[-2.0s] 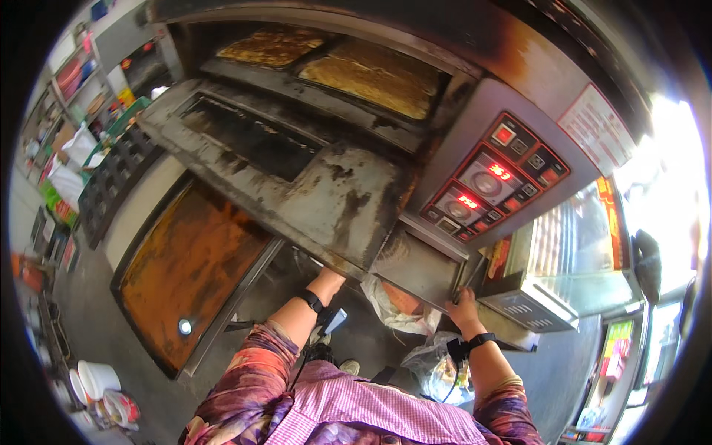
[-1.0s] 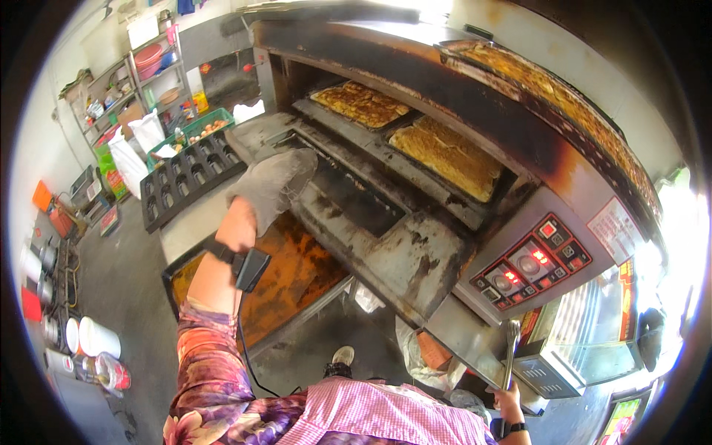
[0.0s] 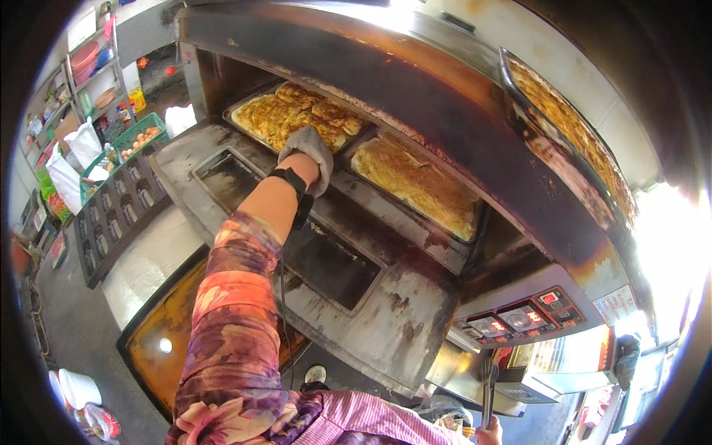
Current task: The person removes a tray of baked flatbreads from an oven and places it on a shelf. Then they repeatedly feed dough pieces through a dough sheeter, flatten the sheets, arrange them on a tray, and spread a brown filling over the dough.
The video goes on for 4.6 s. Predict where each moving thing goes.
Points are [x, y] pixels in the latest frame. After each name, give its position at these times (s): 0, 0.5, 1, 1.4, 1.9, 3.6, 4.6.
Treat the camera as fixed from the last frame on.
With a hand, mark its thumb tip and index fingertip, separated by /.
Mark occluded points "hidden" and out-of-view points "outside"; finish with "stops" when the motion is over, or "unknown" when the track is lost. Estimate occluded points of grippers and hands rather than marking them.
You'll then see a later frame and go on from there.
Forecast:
tray of baked flatbreads: [296, 118] [239, 192] [217, 221] [189, 279] [141, 358] [411, 10] [411, 10]
metal tongs: [487, 394] [457, 413] [376, 418] [307, 374] outside [498, 402] [481, 356]
oven door with orange handle: [303, 250] [303, 250] [303, 250] [303, 250] [303, 250] [310, 247] [346, 187]
left hand: [303, 190]/[305, 175] [223, 318]/[215, 310] [186, 332]/[196, 326] [172, 398]/[165, 387] unknown
right hand: [476, 426]/[479, 423] [466, 439]/[468, 425] [413, 443]/[414, 433] [327, 397]/[334, 395] outside [489, 423]/[484, 424] [534, 377]/[537, 359]

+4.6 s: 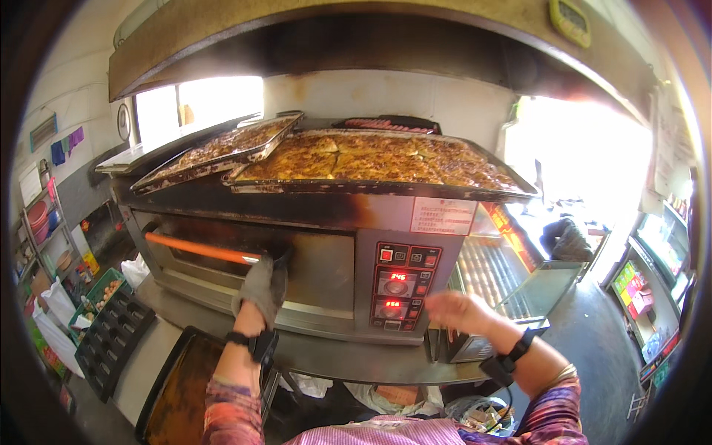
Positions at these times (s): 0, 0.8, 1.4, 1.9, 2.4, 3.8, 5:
oven door with orange handle: [239, 265] [235, 262] [235, 262] [235, 262] [235, 262] [227, 286] [226, 261]
left hand: [268, 263]/[278, 266] [242, 404]/[253, 398] [316, 369]/[332, 371] [323, 366]/[331, 366] [285, 426]/[295, 421] [236, 308]/[238, 308] [246, 306]/[254, 304]
right hand: [435, 317]/[429, 303] [384, 15]/outside [484, 303]/[465, 283] [509, 353]/[499, 338] [474, 324]/[464, 313] [513, 360]/[504, 352] [577, 80]/[582, 38]

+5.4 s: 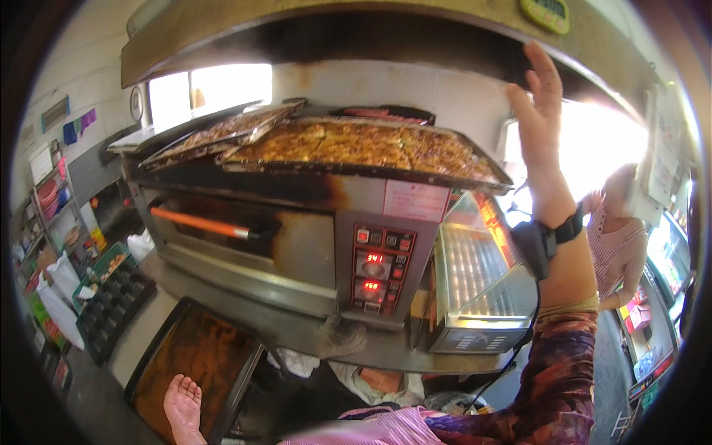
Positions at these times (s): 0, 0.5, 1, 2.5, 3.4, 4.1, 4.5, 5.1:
right hand: [511, 88]/[529, 46] [295, 352]/[281, 331] outside unknown

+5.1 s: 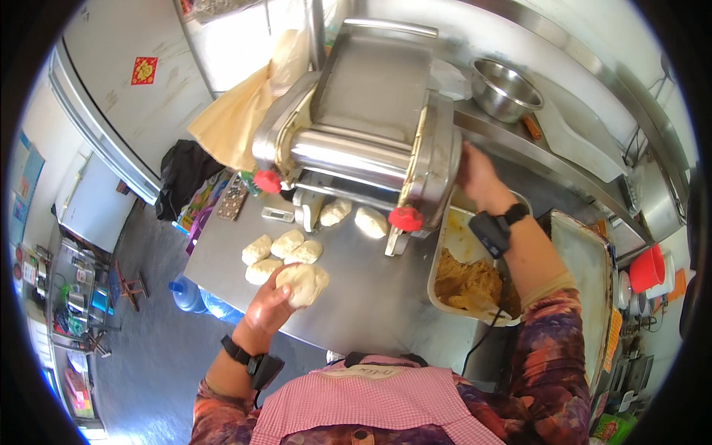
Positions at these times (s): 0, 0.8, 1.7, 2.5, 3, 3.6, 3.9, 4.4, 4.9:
piece of pale dough: [303, 284] [291, 293] [363, 111] [374, 136] [359, 133] [345, 199] [341, 224] [341, 262] [438, 399]
left hand: [292, 286]/[302, 264] [294, 286]/[312, 266] [326, 107]/[329, 91] [347, 156]/[356, 141] [341, 198]/[355, 182] [331, 207]/[340, 193] [312, 251]/[327, 233] [309, 310]/[331, 292] [378, 376]/[402, 344]
right hand: [465, 140]/[451, 145] [320, 285]/[312, 251] [390, 120]/[397, 102] [404, 169]/[387, 152] [384, 273]/[370, 255] [372, 228]/[369, 219] [360, 240]/[360, 220] [373, 306]/[368, 273] [457, 417]/[438, 387]

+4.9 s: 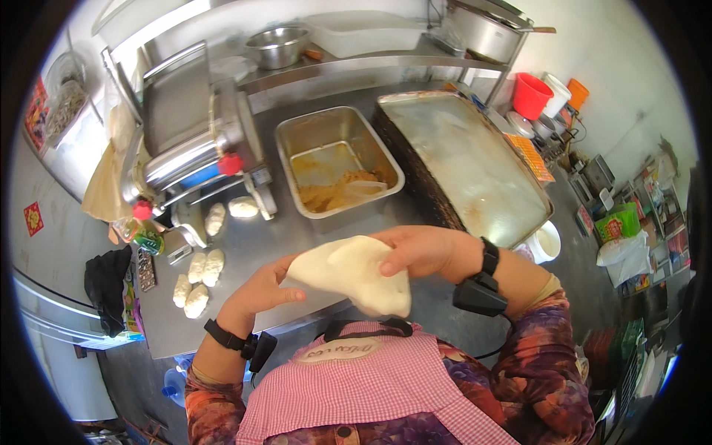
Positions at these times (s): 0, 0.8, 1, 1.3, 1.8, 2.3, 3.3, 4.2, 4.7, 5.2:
piece of pale dough: [356, 273] [494, 215] [496, 216] [488, 221] [480, 222] [484, 222] [487, 220] [474, 215] stops
piece of pale dough: [214, 266] [214, 266] [214, 266] [214, 266] [214, 266] [214, 266] [214, 266] [214, 266] [218, 259] [235, 296]
left hand: [304, 296]/[311, 264] [474, 253]/[482, 244] [478, 261]/[485, 253] [455, 210]/[452, 202] [435, 195]/[433, 195] [434, 197]/[431, 196] [464, 257]/[471, 244] [247, 302]/[239, 294] [221, 270]/[219, 258] [230, 292]/[236, 279]
right hand: [378, 269]/[345, 262] [518, 232]/[508, 226] [520, 234]/[508, 227] [480, 211]/[476, 191] [475, 223]/[476, 197] [461, 226]/[456, 202] [480, 213]/[471, 200] [472, 207]/[465, 191] [325, 260]/[313, 241] [298, 267]/[287, 248]

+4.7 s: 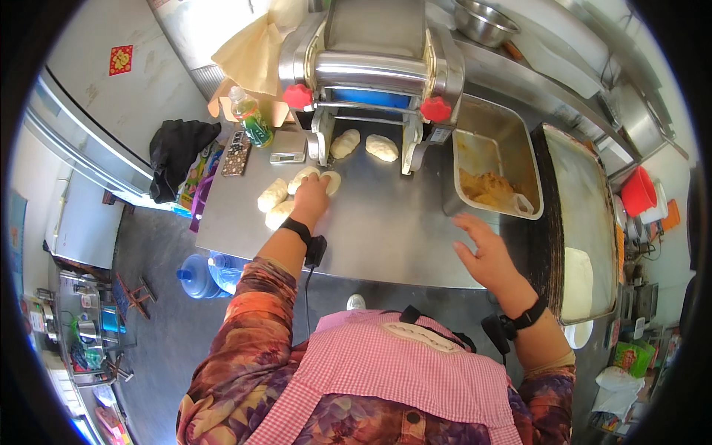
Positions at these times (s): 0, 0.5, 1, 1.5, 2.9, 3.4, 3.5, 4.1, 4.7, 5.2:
piece of pale dough: [328, 184] [340, 232] [371, 194] [378, 161] [377, 54] [376, 52] [377, 52] [388, 50] [373, 112] [360, 135]
left hand: [323, 195]/[327, 182] [335, 224]/[343, 213] [360, 198]/[368, 164] [366, 186]/[368, 131] [353, 54]/[355, 50] [342, 60]/[346, 59] [344, 65]/[347, 64] [371, 73]/[380, 54] [350, 109]/[350, 102] [342, 158]/[348, 149]
right hand: [461, 248]/[459, 224] [430, 240]/[427, 216] [385, 192]/[376, 174] [397, 156]/[381, 142] [396, 53]/[384, 48] [397, 56]/[391, 51] [398, 58]/[391, 53] [427, 87]/[412, 74] [388, 168]/[384, 153] [384, 145]/[384, 131]

